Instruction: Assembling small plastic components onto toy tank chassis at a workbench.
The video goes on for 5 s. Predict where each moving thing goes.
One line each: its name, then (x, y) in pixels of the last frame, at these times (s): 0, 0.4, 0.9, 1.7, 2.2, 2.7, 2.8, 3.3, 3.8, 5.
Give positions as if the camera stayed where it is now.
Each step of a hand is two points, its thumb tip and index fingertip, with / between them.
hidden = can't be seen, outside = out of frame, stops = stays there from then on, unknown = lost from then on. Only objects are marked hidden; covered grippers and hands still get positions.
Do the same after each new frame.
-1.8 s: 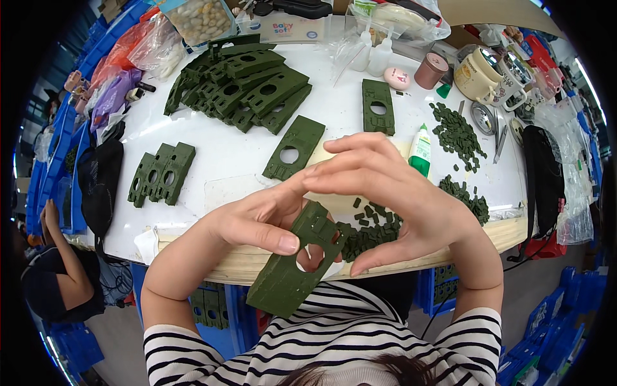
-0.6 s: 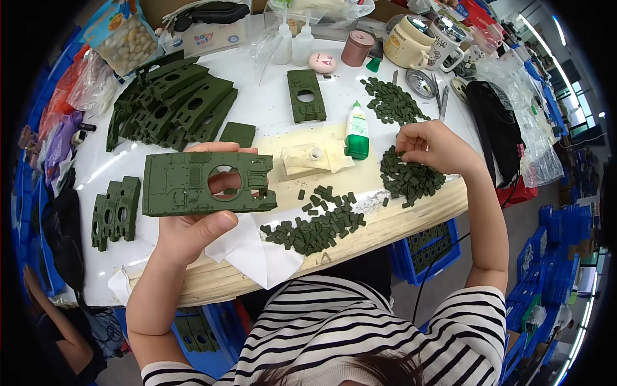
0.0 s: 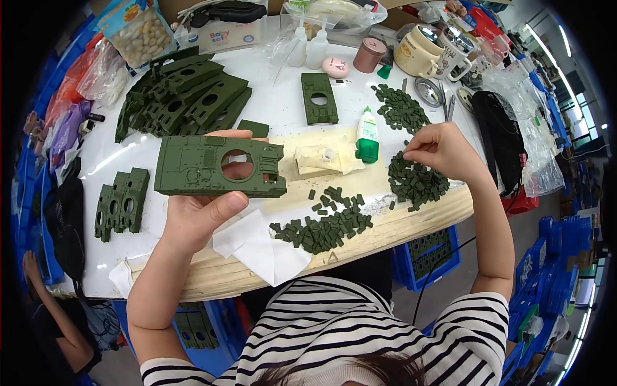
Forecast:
green toy tank chassis: (220, 166) (234, 154) (236, 160) (238, 165) (237, 165) (237, 165) (237, 165) (232, 162) (238, 165) (229, 157)
small green plastic hatch piece: (405, 154) (331, 125) (290, 158) (281, 174) (281, 175) (279, 175) (278, 175) (274, 171) (276, 175) (264, 169)
left hand: (245, 196)/(240, 130) (248, 176)/(240, 116) (251, 179)/(244, 125) (259, 186)/(249, 130) (259, 188)/(250, 130) unknown
right hand: (412, 157)/(413, 152) (342, 124)/(335, 118) (301, 161)/(301, 154) (292, 179)/(297, 171) (292, 179)/(297, 171) (290, 177)/(299, 167) (290, 177)/(296, 167) (290, 174)/(290, 160) (293, 174)/(297, 164) (290, 190)/(278, 166)

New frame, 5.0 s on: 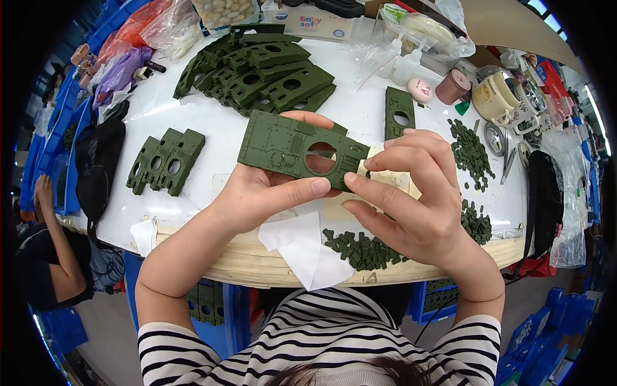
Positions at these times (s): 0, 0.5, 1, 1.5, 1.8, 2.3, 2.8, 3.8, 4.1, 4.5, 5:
green toy tank chassis: (303, 151) (310, 166) (343, 204) (360, 149) (314, 138) (229, 172) (244, 154) stops
green toy tank chassis: (181, 162) (181, 162) (181, 162) (181, 162) (181, 162) (181, 162) (181, 160) (350, 170) (344, 163) stops
small green plastic hatch piece: (343, 178) (338, 211) (330, 250) (321, 176) hidden hidden hidden hidden hidden hidden hidden
small green plastic cover piece: hidden hidden hidden hidden hidden hidden hidden hidden (450, 121) (411, 128) (394, 147)
left hand: (328, 186)/(325, 118) (319, 202)/(346, 142) (326, 227)/(356, 194) (342, 217)/(329, 123) (304, 179)/(289, 117) (227, 196)/(211, 163) (185, 174)/(172, 168) (328, 199)/(312, 112) (326, 195)/(315, 117) (329, 192)/(314, 110) (332, 198)/(325, 130)
right hand: (361, 205)/(363, 181) (382, 167)/(382, 152) (362, 183)/(356, 138) (391, 140)/(391, 110) (392, 141)/(397, 104) (403, 141)/(399, 119) (424, 128)/(419, 109) (452, 150)/(456, 146) (454, 125)/(456, 121) (425, 131)/(413, 119) (404, 153)/(393, 137)

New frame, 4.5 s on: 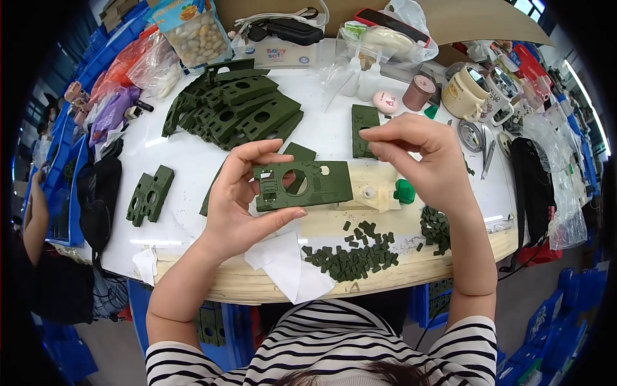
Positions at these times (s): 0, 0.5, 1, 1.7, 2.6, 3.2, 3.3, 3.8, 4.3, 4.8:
green toy tank chassis: (303, 185) (304, 184) (302, 186) hidden (306, 200) (304, 203) (305, 203) (270, 158) (278, 171) (281, 168)
small green plastic cover piece: (367, 142) (351, 163) (345, 168) (335, 180) (332, 181) (330, 184) (331, 184) (291, 125) (305, 137) (304, 137)
left hand: (300, 212)/(278, 140) (303, 217)/(288, 157) (300, 217)/(284, 168) unknown
right hand: (381, 143)/(368, 133) (361, 167)/(350, 154) (353, 173)/(350, 168) (346, 187)/(349, 184) (344, 186)/(351, 183) (345, 188)/(356, 183) (346, 186)/(361, 180) (345, 232)/(351, 225) (336, 250)/(329, 247) (336, 245)/(327, 238)

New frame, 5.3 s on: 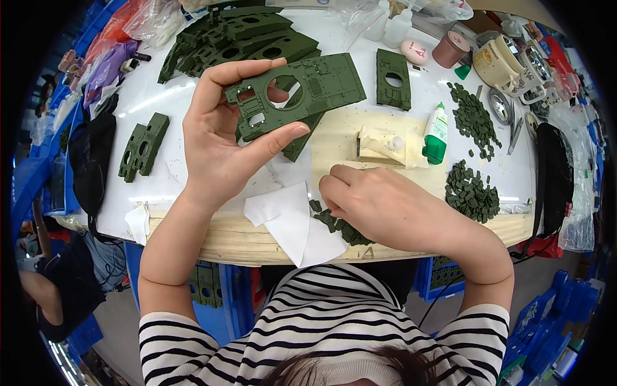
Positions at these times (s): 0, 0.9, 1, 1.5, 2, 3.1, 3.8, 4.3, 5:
green toy tank chassis: (295, 94) (328, 151) (331, 157) (340, 178) (341, 179) (343, 198) (287, 176) (289, 140) (283, 132)
small green plastic hatch piece: (343, 187) (372, 124) (366, 126) (338, 168) (330, 172) (313, 174) (344, 150) (345, 130) (341, 122)
left hand: (297, 130)/(268, 64) (311, 164)/(312, 75) (316, 174)/(321, 87) (337, 212)/(345, 122) (334, 204)/(347, 127) (335, 211)/(352, 117) (317, 162)/(328, 109) (308, 190)/(318, 106) (303, 174)/(310, 99)
right hand: (350, 206)/(340, 194) (382, 131)/(376, 119) (379, 135)/(371, 128) (346, 178)/(356, 169) (343, 181)/(351, 172) (357, 165)/(370, 153) (348, 211)/(348, 128) (463, 151)/(467, 135) (468, 176)/(468, 169)

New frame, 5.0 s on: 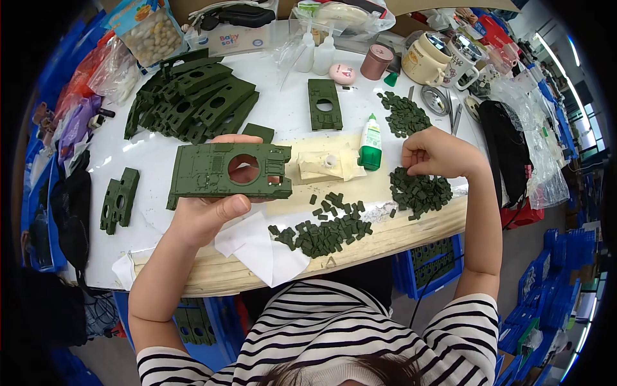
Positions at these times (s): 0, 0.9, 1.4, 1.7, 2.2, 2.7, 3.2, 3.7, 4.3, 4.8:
green toy tank chassis: (231, 172) (234, 162) (226, 160) (225, 157) (230, 153) (233, 158) stops
small green plastic hatch piece: (276, 154) (277, 146) (269, 141) (267, 139) (272, 142) hidden hidden hidden hidden hidden
small green plastic hatch piece: hidden (311, 138) (295, 152) (294, 145) (287, 155) (281, 175) (279, 182) stops
left hand: (249, 202)/(251, 139) (259, 190)/(257, 133) (252, 186)/(248, 132) (250, 182)/(247, 129) (247, 176)/(242, 115) (253, 187)/(252, 128) (255, 191)/(254, 131) (255, 191)/(255, 132) (254, 195)/(255, 134) (254, 193)/(253, 129)
right hand: (414, 172)/(413, 166) (325, 137)/(318, 129) (303, 158)/(293, 146) (300, 147)/(292, 136) (296, 160)/(288, 151) (293, 176)/(291, 169) (291, 185)/(292, 178) (290, 185)/(295, 176) (291, 184)/(296, 175) (289, 173)/(291, 160)

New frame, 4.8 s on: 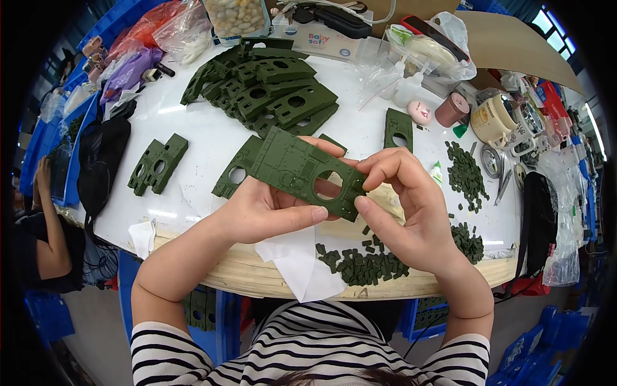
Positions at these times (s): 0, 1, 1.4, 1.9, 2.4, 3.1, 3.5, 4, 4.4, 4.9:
green toy tank chassis: (308, 173) (301, 166) (301, 166) (301, 167) (300, 168) (301, 162) (314, 175) (314, 176) (314, 177) (177, 173)
small green plastic hatch piece: (350, 206) (344, 191) (344, 192) (344, 189) (344, 189) (342, 195) (331, 222) (330, 222) (323, 224) hidden
left hand: (323, 212)/(336, 145) (317, 201)/(321, 129) (317, 202)/(321, 131) (318, 201)/(319, 131) (314, 201)/(316, 131) (317, 201)/(328, 131) (308, 216)/(343, 161) (307, 216)/(341, 162) (305, 212)/(347, 161) (173, 180)/(185, 171)
right hand: (362, 203)/(369, 191) (358, 205)/(364, 190) (358, 206)/(365, 189) (357, 204)/(363, 187) (359, 202)/(364, 187) (363, 198)/(369, 182) (351, 221)/(356, 160) (353, 216)/(361, 163) (369, 195)/(370, 154) (403, 168)/(403, 138)

